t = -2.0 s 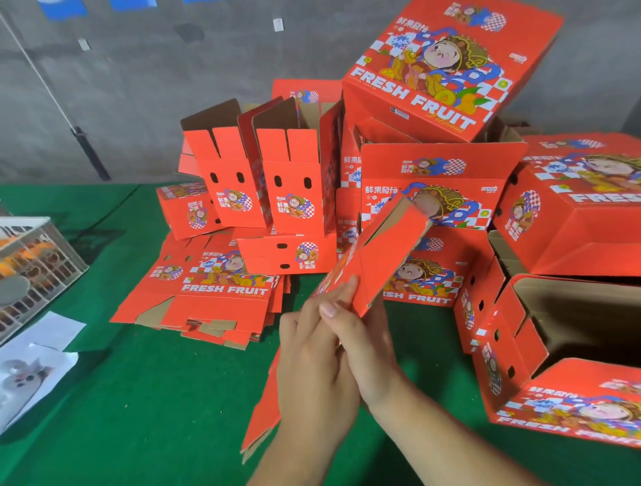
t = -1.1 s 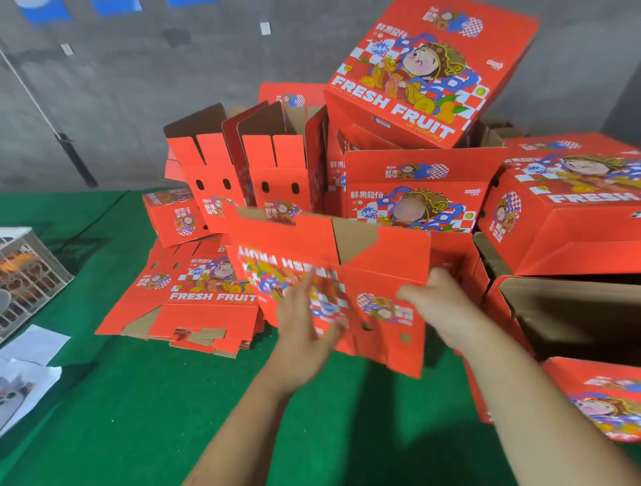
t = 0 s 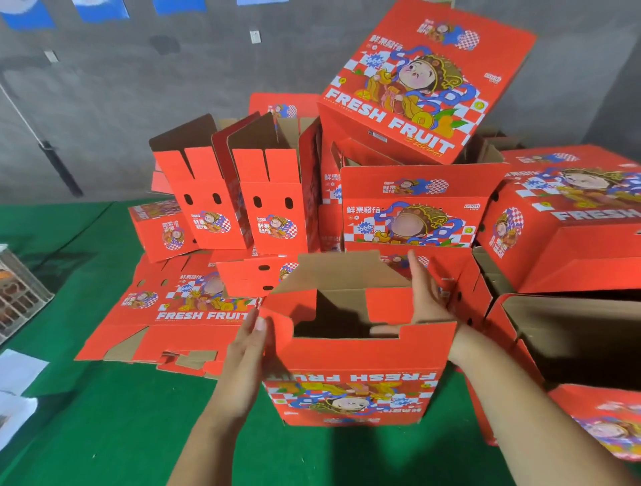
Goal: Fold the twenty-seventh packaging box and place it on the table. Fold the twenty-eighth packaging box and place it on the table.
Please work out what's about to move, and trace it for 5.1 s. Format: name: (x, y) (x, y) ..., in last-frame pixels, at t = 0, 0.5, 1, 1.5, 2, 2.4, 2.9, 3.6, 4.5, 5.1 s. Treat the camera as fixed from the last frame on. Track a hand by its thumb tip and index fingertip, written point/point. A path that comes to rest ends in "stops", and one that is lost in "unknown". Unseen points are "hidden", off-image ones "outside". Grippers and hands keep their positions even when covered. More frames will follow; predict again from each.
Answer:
red Fresh Fruit cardboard box: hidden (365, 349) (366, 345) (360, 348) (361, 343) (357, 346) (357, 358) (362, 323) (611, 240) (575, 292)

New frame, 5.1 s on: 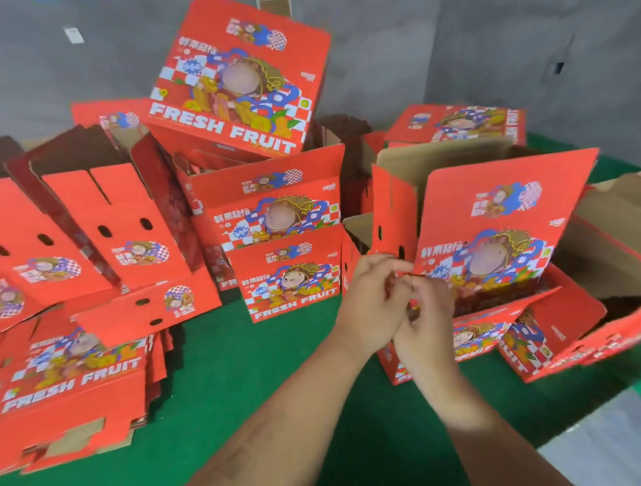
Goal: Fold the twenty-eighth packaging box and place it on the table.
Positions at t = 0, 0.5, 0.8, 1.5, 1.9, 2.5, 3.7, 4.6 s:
red Fresh Fruit cardboard box: (62, 379) (62, 379) (62, 379) (39, 382) (112, 397) (131, 396) (155, 300) (206, 319)
left hand: (399, 282)/(409, 271) (246, 328)/(256, 318) (119, 396)/(124, 381) (88, 408)/(97, 378) (133, 431)/(129, 386) (57, 409)/(72, 404) (22, 321)/(47, 323) (15, 349)/(20, 325)
right hand: (398, 299)/(397, 285) (252, 348)/(242, 328) (130, 406)/(116, 398) (122, 389)/(126, 395) (202, 350)/(205, 352) (229, 330)/(229, 338) (60, 380)/(151, 312) (271, 241)/(290, 274)

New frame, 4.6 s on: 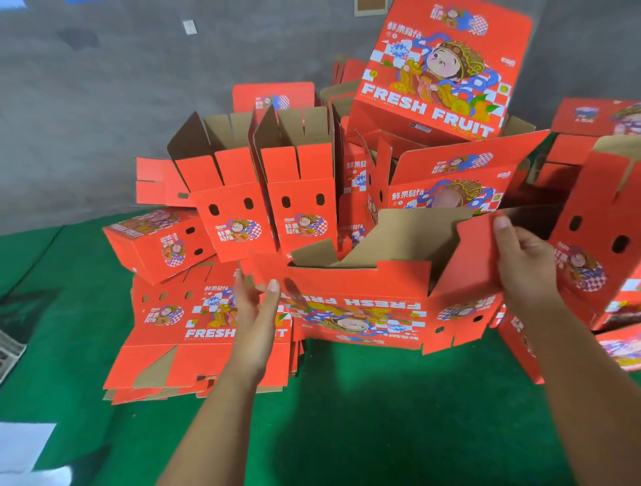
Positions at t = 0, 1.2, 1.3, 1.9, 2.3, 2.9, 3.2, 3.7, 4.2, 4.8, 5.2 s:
red Fresh Fruit cardboard box: (386, 286) (364, 330) (364, 331) (362, 333) (361, 339) (362, 348) (370, 356) (378, 359) (380, 317) (387, 285) (412, 282)
left hand: (278, 283)/(252, 267) (312, 313)/(287, 294) (313, 316)/(282, 294) (290, 318)/(273, 278) (336, 294)/(339, 277) (338, 297)/(330, 297) (348, 330)/(318, 294) (291, 307)/(305, 298) (324, 361)/(316, 336) (341, 304)/(333, 298) (367, 305)/(362, 305)
right hand: (500, 216)/(491, 252) (448, 278)/(448, 257) (454, 280)/(456, 255) (421, 312)/(420, 265) (430, 312)/(421, 268) (416, 291)/(413, 289) (386, 338)/(411, 287) (454, 293)/(439, 301) (454, 362)/(444, 334) (410, 304)/(434, 304) (432, 299)/(459, 298)

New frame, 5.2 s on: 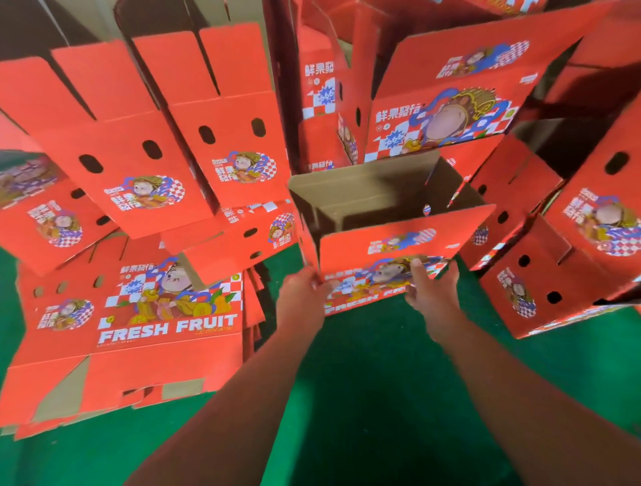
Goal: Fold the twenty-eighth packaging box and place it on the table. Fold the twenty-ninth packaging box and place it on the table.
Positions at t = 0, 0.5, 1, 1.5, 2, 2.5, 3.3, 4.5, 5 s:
red Fresh Fruit cardboard box: (386, 235) (430, 221) (439, 209) stops
red Fresh Fruit cardboard box: (125, 326) (125, 326) (125, 326) (144, 316) (176, 338) (232, 363) (314, 401) (287, 351) (337, 372)
left hand: (334, 282)/(328, 282) (413, 289)/(379, 262) (236, 350)/(243, 344) (150, 400)/(156, 378) (133, 430)/(121, 386) (146, 445)/(126, 414) outside/(137, 463) outside outside
right hand: (412, 263)/(442, 258) (423, 285)/(439, 263) (260, 343)/(258, 325) (195, 349)/(244, 354) (282, 359)/(285, 359) (351, 368)/(351, 364) (370, 473)/(382, 369) outside/(335, 434) outside/(409, 361)

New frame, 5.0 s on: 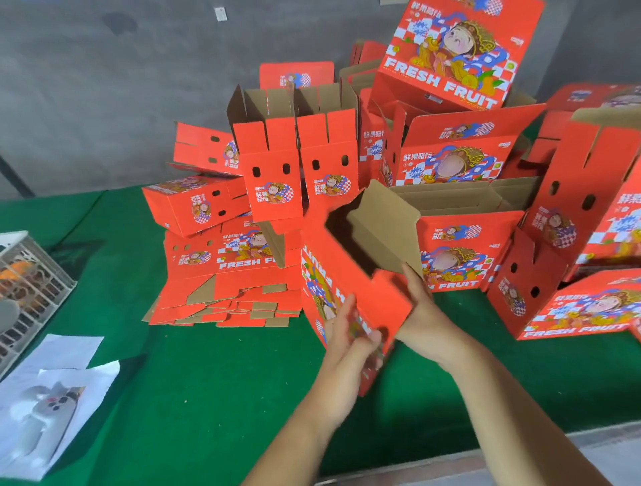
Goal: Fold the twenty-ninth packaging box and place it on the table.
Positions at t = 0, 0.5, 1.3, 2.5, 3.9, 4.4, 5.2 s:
red Fresh Fruit cardboard box: (359, 281) (352, 314) (348, 315) (352, 306) (345, 329) (349, 292) (363, 192)
left hand: (380, 334)/(353, 292) (291, 300)/(296, 288) (289, 308)/(271, 279) (293, 313)/(284, 275) (321, 292)/(308, 265) (280, 255)/(261, 228) (304, 239)/(290, 203)
right hand: (367, 323)/(399, 264) (421, 282)/(416, 262) (403, 293)/(433, 264) (424, 289)/(441, 251) (366, 295)/(420, 268) (418, 224)/(432, 255) (450, 217)/(462, 184)

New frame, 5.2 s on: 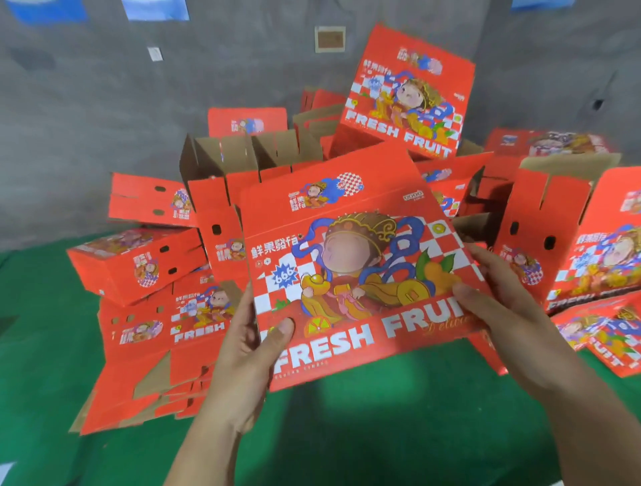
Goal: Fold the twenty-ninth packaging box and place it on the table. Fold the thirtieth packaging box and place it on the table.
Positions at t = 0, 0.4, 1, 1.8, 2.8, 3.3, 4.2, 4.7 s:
red Fresh Fruit cardboard box: (361, 266) (394, 191) (436, 204) (423, 235) (424, 219) stops
red Fresh Fruit cardboard box: (165, 336) (165, 336) (165, 336) (165, 336) (165, 336) (187, 333) (235, 348) (269, 363)
left hand: (295, 321)/(270, 277) (354, 243)/(324, 195) (432, 206)/(397, 209) (418, 239)/(394, 242) (314, 315)/(323, 309) (215, 357)/(220, 348) (245, 329)/(238, 307) (208, 420)/(181, 408)
right hand: (457, 286)/(458, 247) (470, 233)/(493, 195) (471, 236)/(498, 231) (458, 260)/(491, 250) (326, 330)/(317, 304) (247, 359)/(252, 345) (322, 343)/(320, 341) (361, 370)/(355, 366)

